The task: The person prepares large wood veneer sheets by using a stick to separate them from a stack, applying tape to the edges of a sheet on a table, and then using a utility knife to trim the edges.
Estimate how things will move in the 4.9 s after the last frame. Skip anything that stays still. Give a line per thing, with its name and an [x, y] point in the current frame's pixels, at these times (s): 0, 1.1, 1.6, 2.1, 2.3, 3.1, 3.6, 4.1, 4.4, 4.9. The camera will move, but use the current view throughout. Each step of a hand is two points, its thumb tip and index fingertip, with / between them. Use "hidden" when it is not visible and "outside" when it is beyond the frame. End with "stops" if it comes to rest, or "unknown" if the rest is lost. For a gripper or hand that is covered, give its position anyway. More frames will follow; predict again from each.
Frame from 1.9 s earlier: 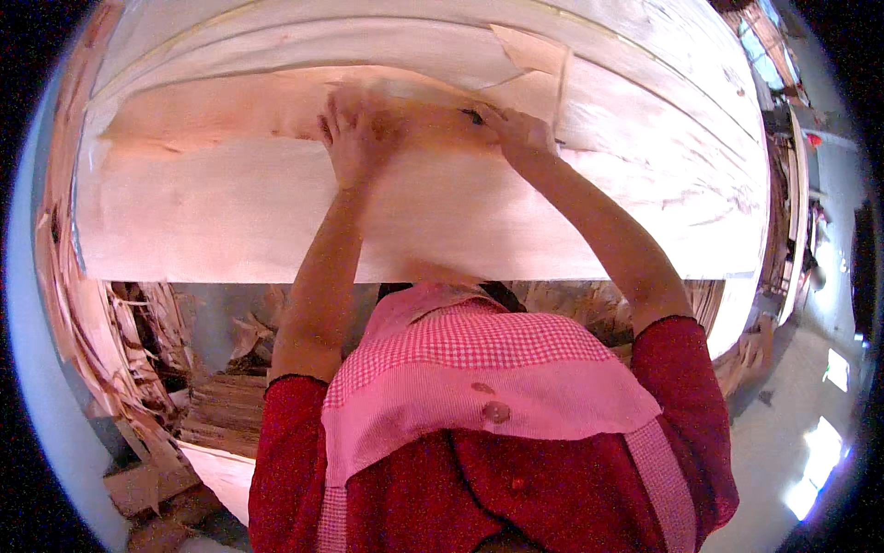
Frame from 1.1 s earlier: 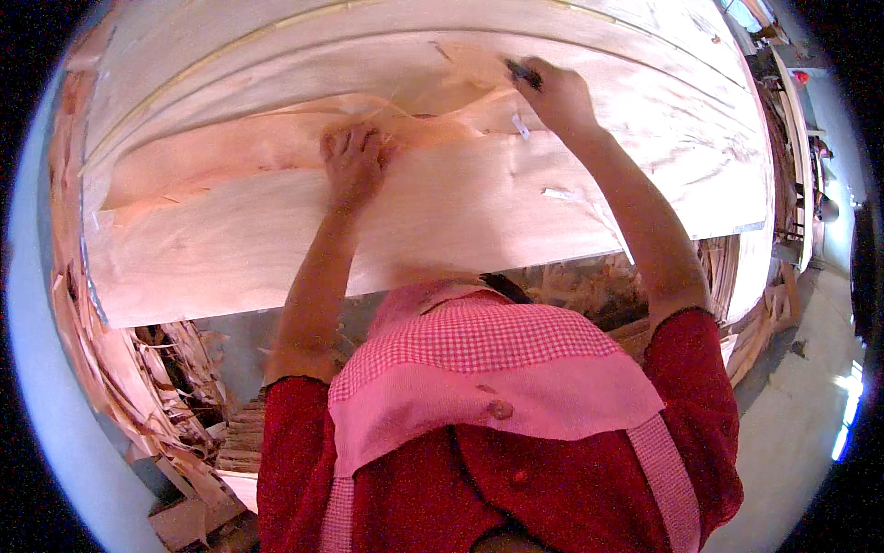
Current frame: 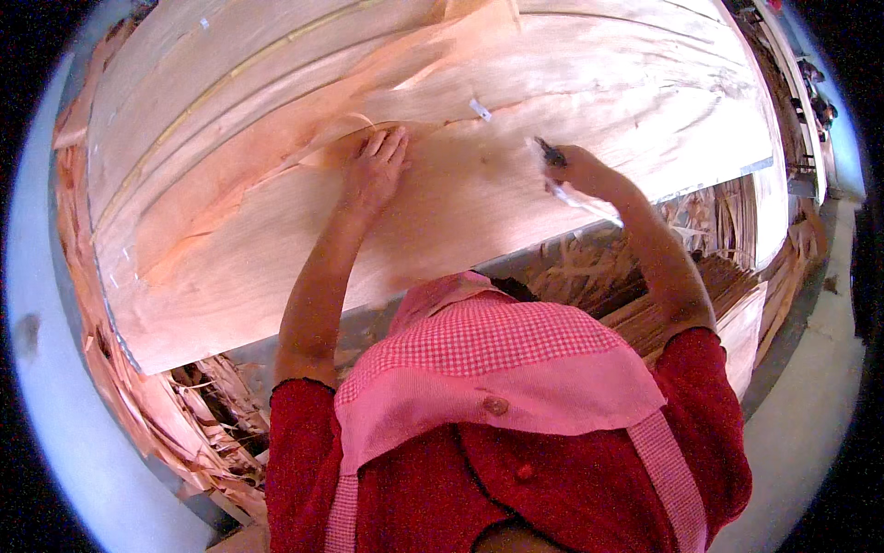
black utility knife: [551, 153] [450, 189] [357, 161] [371, 161] [376, 136] [428, 212] [278, 309] [167, 370] [142, 372] [133, 384]
long orange veneer strip: [325, 111] [325, 111] [325, 111] [325, 111] [325, 111] [297, 95] [134, 377] [193, 390] [177, 448] [142, 449]
white tape strip: [577, 200] [485, 184] [337, 170] [336, 158] [322, 158] [322, 158] hidden hidden hidden hidden
left hand: [405, 161]/[405, 137] [353, 186]/[349, 157] [323, 178]/[321, 158] [338, 189]/[341, 163] [305, 179]/[301, 151] [221, 128]/[216, 121] [122, 429]/[126, 427] [146, 447]/[146, 439] [155, 498]/[152, 490] [133, 474]/[136, 476]
right hand: [541, 170]/[543, 171] [441, 192]/[450, 198] [320, 158]/[331, 162] [369, 161]/[381, 160] [371, 157]/[376, 159] [407, 207]/[413, 215] [260, 312]/[269, 311] [162, 371]/[167, 369] [140, 374]/[143, 372] [124, 375]/[128, 372]

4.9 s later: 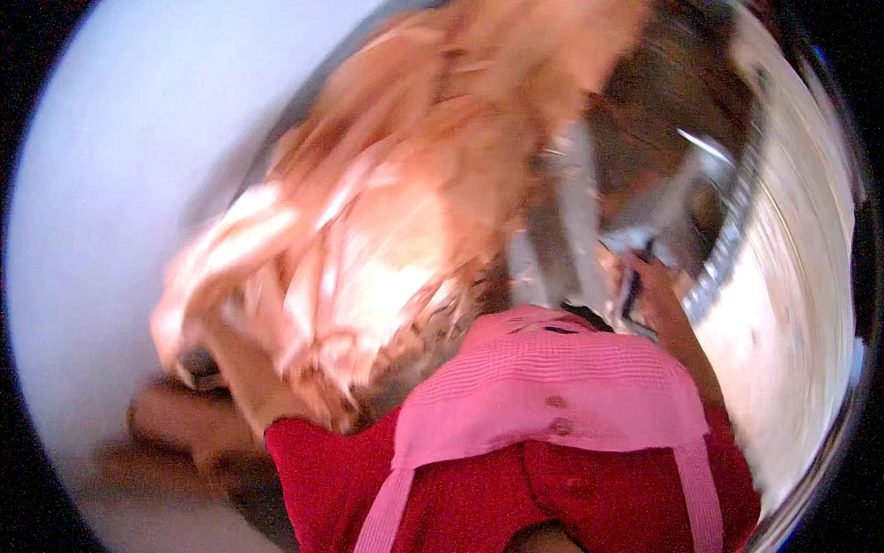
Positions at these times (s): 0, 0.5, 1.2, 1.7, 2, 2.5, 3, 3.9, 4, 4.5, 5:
black utility knife: [634, 283] [660, 253] [661, 250] [649, 295] [716, 238] [743, 213] [765, 132] [795, 197] [797, 215] [756, 228] [756, 189]
large pale veneer sheet: [787, 304] [787, 304] [787, 304] [787, 304] [787, 304] [806, 133] [821, 121] [826, 217] [827, 230] [821, 240] [819, 225]
long bamboo stick: [828, 318] [828, 318] [828, 318] [828, 318] [797, 269] [819, 240] [819, 240] [805, 274] [755, 208] [704, 141] [711, 168]
left hand: [192, 285]/[188, 289] [628, 195]/[644, 194] [675, 217]/[682, 234] [738, 191]/[755, 185] [735, 171]/[742, 171] [717, 42]/[714, 44] [770, 82]/[772, 85] [726, 182]/[730, 184] [726, 153]/[729, 157] [686, 118]/[688, 120] [717, 142]/[730, 146]
right hand: [629, 250]/[624, 252] [675, 240]/[673, 237] [672, 238]/[666, 236] [657, 282]/[657, 286] [715, 221]/[714, 226] [737, 200]/[742, 215] [770, 125]/[763, 129] [804, 187]/[800, 187] [807, 207]/[803, 206] [768, 220]/[762, 221] [765, 187]/[757, 182]

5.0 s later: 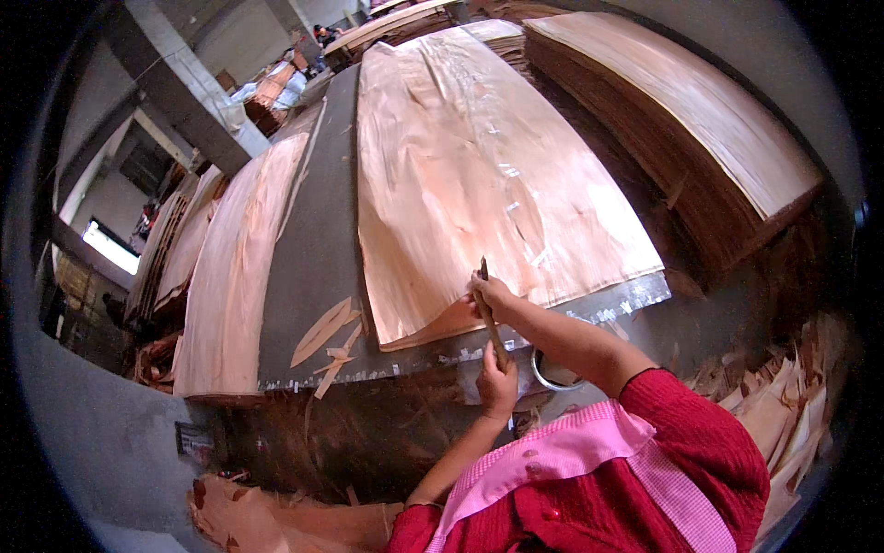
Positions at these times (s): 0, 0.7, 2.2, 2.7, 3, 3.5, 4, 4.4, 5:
black utility knife: [482, 281] [750, 234] [774, 215] [759, 234] [766, 245] [762, 225] [768, 229] [763, 232] [778, 237]
large pale veneer sheet: [477, 187] [584, 170] [648, 163] [637, 167] [647, 176] [651, 201] [651, 213] [643, 216] [652, 229]
long bamboo stick: [493, 336] [735, 296] hidden hidden hidden hidden hidden hidden hidden
left hand: [511, 358]/[492, 341] [635, 327]/[635, 337] [643, 257]/[631, 256] [630, 265]/[626, 268] [634, 275]/[631, 277] [636, 264]/[634, 267] [634, 278]/[634, 283] [633, 286]/[631, 291] [654, 278]/[653, 278]
right hand: [470, 273]/[470, 283] [742, 221]/[731, 211] [770, 214]/[773, 212] [755, 232]/[756, 234] [763, 241]/[765, 240] [761, 224]/[760, 220] [770, 229]/[767, 223] [760, 238]/[761, 229] [772, 239]/[773, 234]

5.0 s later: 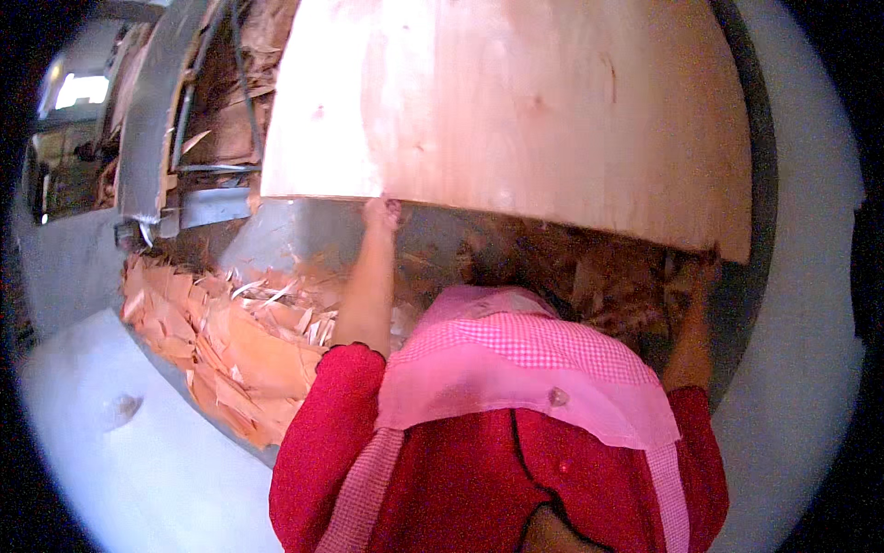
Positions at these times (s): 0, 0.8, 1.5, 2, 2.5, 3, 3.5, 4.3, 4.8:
black utility knife: [716, 254] [681, 254] [642, 254] [483, 176] [320, 173] [313, 168] [331, 131] outside outside
large pale veneer sheet: [511, 97] [502, 26] stops
long bamboo stick: hidden [753, 75] [623, 6] [531, 5] [557, 49] stops
left hand: [387, 190]/[385, 189] [472, 238]/[484, 202] [378, 191]/[373, 161] [307, 209]/[302, 182] [249, 215]/[256, 197] [229, 134]/[236, 124] outside outside outside
right hand: [700, 245]/[712, 239] [750, 341]/[755, 343] [634, 244]/[639, 254] [469, 170]/[479, 168] [311, 166]/[311, 170] [312, 157]/[309, 158] [326, 129]/[323, 130] outside outside

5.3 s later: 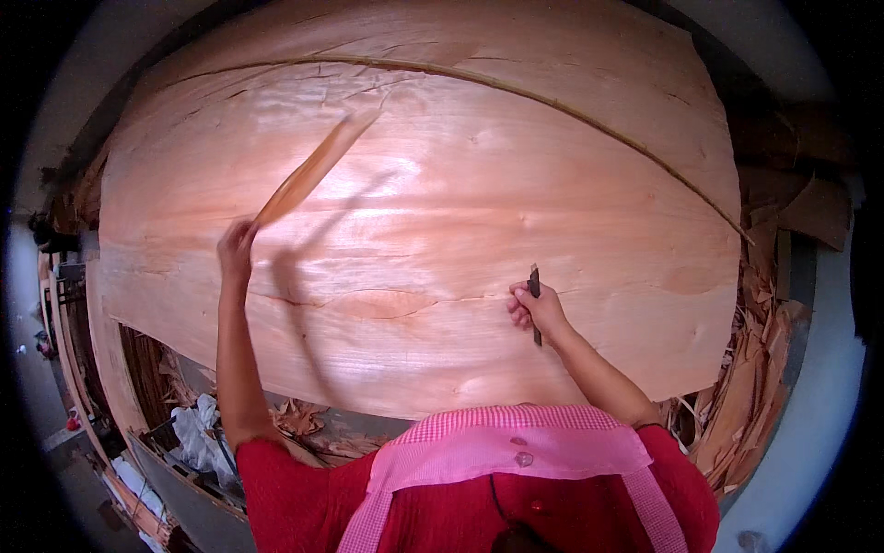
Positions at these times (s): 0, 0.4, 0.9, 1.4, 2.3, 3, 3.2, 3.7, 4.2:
black utility knife: [536, 301] [536, 311] [556, 354] [556, 326] [463, 305] [463, 303] [463, 305] [462, 314] [459, 316]
left hand: [262, 215]/[262, 211] [247, 426]/[243, 426] [383, 103]/[378, 90] [341, 216]/[342, 213] [422, 310]/[420, 297] [422, 300]/[417, 288] [415, 300]/[407, 284] [413, 303]/[408, 291] [409, 295]/[407, 290]
right hand: [523, 290]/[517, 292] [517, 300]/[511, 300] [540, 343]/[535, 342] [539, 319]/[532, 319] [447, 304]/[443, 298] [446, 298]/[442, 295] [446, 299]/[442, 295] [444, 309]/[440, 300] [442, 313]/[437, 302]

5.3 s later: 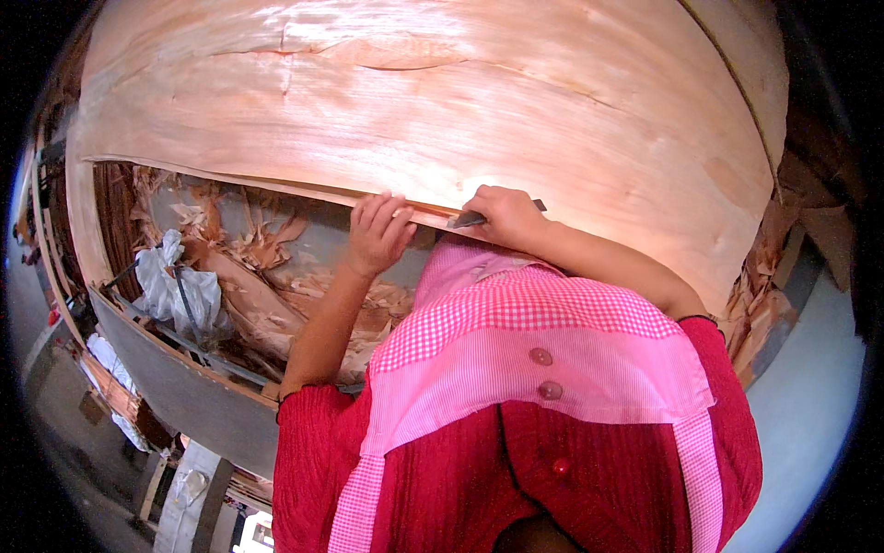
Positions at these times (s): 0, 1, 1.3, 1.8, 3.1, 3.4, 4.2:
black utility knife: [486, 216] outside outside [488, 2] [475, 7] [476, 7] [462, 16]
large pale veneer sheet: [442, 76] [476, 13] outside outside outside stops
left hand: [412, 224]/[413, 212] [421, 79]/[414, 64] [460, 43]/[442, 3] [454, 31]/[455, 25] [449, 38]/[447, 31] [449, 43]/[450, 24] [470, 94]/[445, 42]
right hand: [476, 226]/[471, 211] outside outside [482, 18]/[488, 16] [473, 24]/[484, 15] [474, 25]/[485, 15] [458, 30]/[467, 29]

